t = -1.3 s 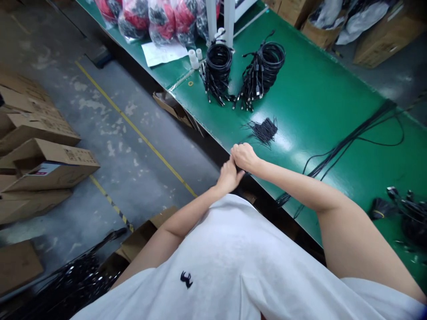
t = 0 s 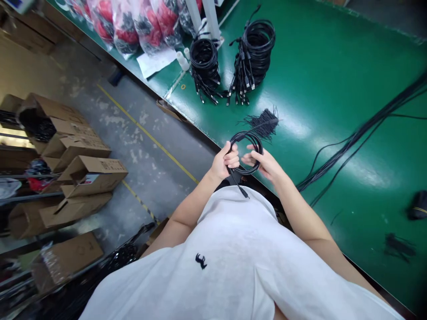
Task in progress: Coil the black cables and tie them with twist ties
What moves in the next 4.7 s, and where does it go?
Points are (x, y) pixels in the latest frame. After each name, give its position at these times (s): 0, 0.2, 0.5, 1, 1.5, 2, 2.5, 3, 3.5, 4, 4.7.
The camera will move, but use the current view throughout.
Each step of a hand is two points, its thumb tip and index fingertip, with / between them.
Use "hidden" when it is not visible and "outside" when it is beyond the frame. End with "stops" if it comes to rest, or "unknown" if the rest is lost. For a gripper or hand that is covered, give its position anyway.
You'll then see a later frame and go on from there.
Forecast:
black cable: (244, 152) (243, 147) (246, 132) (212, 71) (208, 58) (206, 45) stops
black cable: hidden hidden hidden hidden hidden (338, 176) (325, 161) (345, 169) (301, 223) (318, 223) (240, 153)
left hand: (232, 139)/(235, 149) (235, 141)/(232, 139) (234, 128)/(236, 131) (201, 66)/(202, 73) (196, 63)/(196, 49) (184, 105)/(186, 100) (229, 183)/(232, 181) (248, 212)/(259, 201) (228, 192)/(224, 192) (204, 181)/(204, 185) (167, 167)/(170, 171)
right hand: (250, 151)/(251, 147) (249, 143)/(250, 139) (258, 121)/(260, 115) (225, 113)/(230, 114) (235, 164)/(234, 166) (269, 201)/(271, 204) (286, 197)/(287, 198) (313, 207)/(301, 212) unknown

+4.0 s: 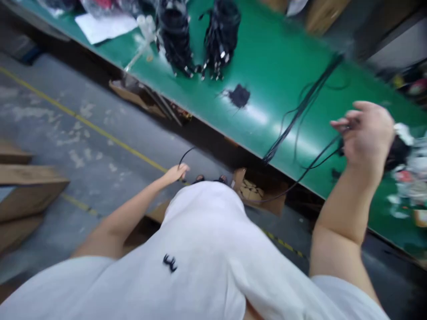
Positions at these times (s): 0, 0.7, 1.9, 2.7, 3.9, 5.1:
black cable: (297, 180) (223, 136) (165, 163) (197, 185) (208, 183) (204, 177)
left hand: (188, 169)/(188, 174) (146, 150)/(149, 154) (136, 147)/(150, 142) (197, 183)/(198, 189) (198, 162)/(201, 179) (213, 180)/(213, 186)

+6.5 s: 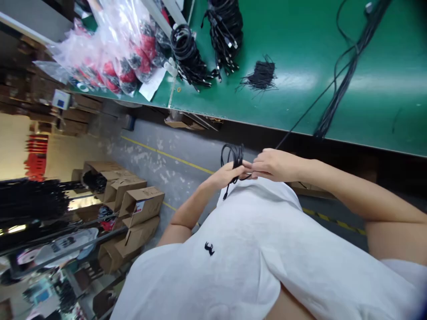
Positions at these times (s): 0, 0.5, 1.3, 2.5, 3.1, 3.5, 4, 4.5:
black cable: (233, 159) (245, 168) (244, 169) (241, 166) (235, 157) (225, 148) (222, 159) (228, 150)
left hand: (245, 165)/(250, 167) (231, 166)/(232, 181) (230, 161)/(236, 173) (247, 167)/(249, 176) (228, 147)/(228, 160) (210, 142)/(218, 153) (215, 146)/(219, 161) (227, 150)/(229, 158)
right hand: (253, 176)/(255, 176) (284, 139)/(285, 144) (262, 144)/(263, 150) (265, 167)/(265, 164) (242, 152)/(244, 155) (234, 145)/(235, 145) (228, 152)/(220, 143) (235, 148)/(232, 145)

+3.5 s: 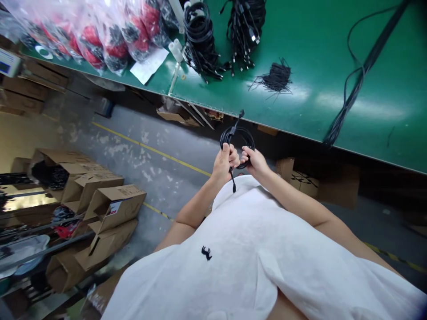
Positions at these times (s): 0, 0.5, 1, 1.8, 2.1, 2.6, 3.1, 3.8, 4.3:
black cable: (238, 147) (234, 158) (241, 149) (245, 128) (251, 120) (276, 135) (268, 147) (256, 138) (247, 161)
black twist tie: hidden hidden hidden (284, 92) (295, 87) (279, 106) (252, 137) hidden hidden
left hand: (226, 138)/(232, 151) (228, 143)/(231, 160) (242, 148)/(241, 158) (247, 122)/(247, 136) (252, 113)/(252, 127) (279, 137)/(271, 150) (266, 138)/(260, 145) (259, 145)/(262, 147) (264, 145)/(261, 147)
right hand: (244, 144)/(245, 144) (242, 151)/(233, 141) (247, 148)/(242, 144) (286, 93)/(285, 95) (299, 89)/(296, 91) (267, 156)/(267, 162) (264, 144)/(260, 150) (260, 150)/(256, 150) (262, 143)/(263, 147)

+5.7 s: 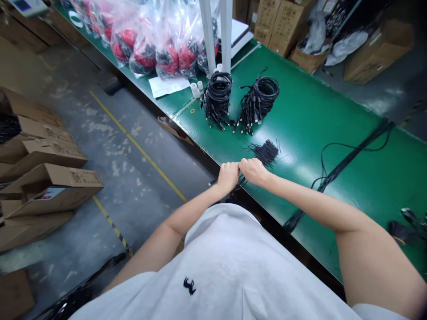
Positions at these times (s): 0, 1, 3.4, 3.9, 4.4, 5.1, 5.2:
black cable: (240, 179) (235, 154) (227, 82) (227, 82) hidden hidden hidden
black cable: hidden hidden (308, 229) (328, 250) (235, 208) (192, 205) (206, 242)
left hand: (242, 173)/(240, 170) (246, 157)/(249, 158) (260, 251)/(273, 235) (243, 220)/(239, 222) (189, 199)/(191, 204) (158, 191)/(166, 189) (195, 215)/(199, 210)
right hand: (244, 169)/(244, 170) (247, 160)/(249, 167) (299, 246)/(290, 252) unknown

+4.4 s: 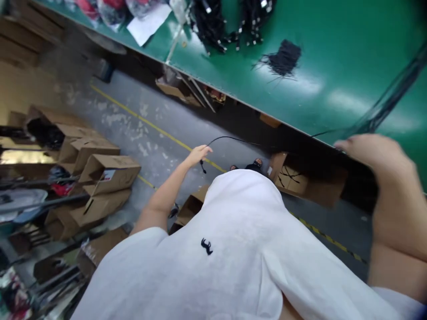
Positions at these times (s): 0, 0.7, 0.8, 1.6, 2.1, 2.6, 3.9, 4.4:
black cable: (257, 145) (211, 147) (234, 175) (210, 144) (247, 162) (200, 130) (197, 143) (208, 137)
left hand: (209, 149)/(212, 154) (175, 138)/(181, 134) (216, 152)/(220, 149) (203, 133)/(212, 132) (247, 153)/(250, 163) (198, 124)/(207, 133) (170, 131)/(185, 127) (183, 127)/(189, 128)
right hand: (331, 130)/(334, 130) (273, 167)/(274, 168) (258, 173)/(254, 173) (269, 174)/(269, 177) (268, 148)/(263, 153) (270, 181)/(273, 186) (355, 97)/(356, 107) (311, 134)/(311, 144)

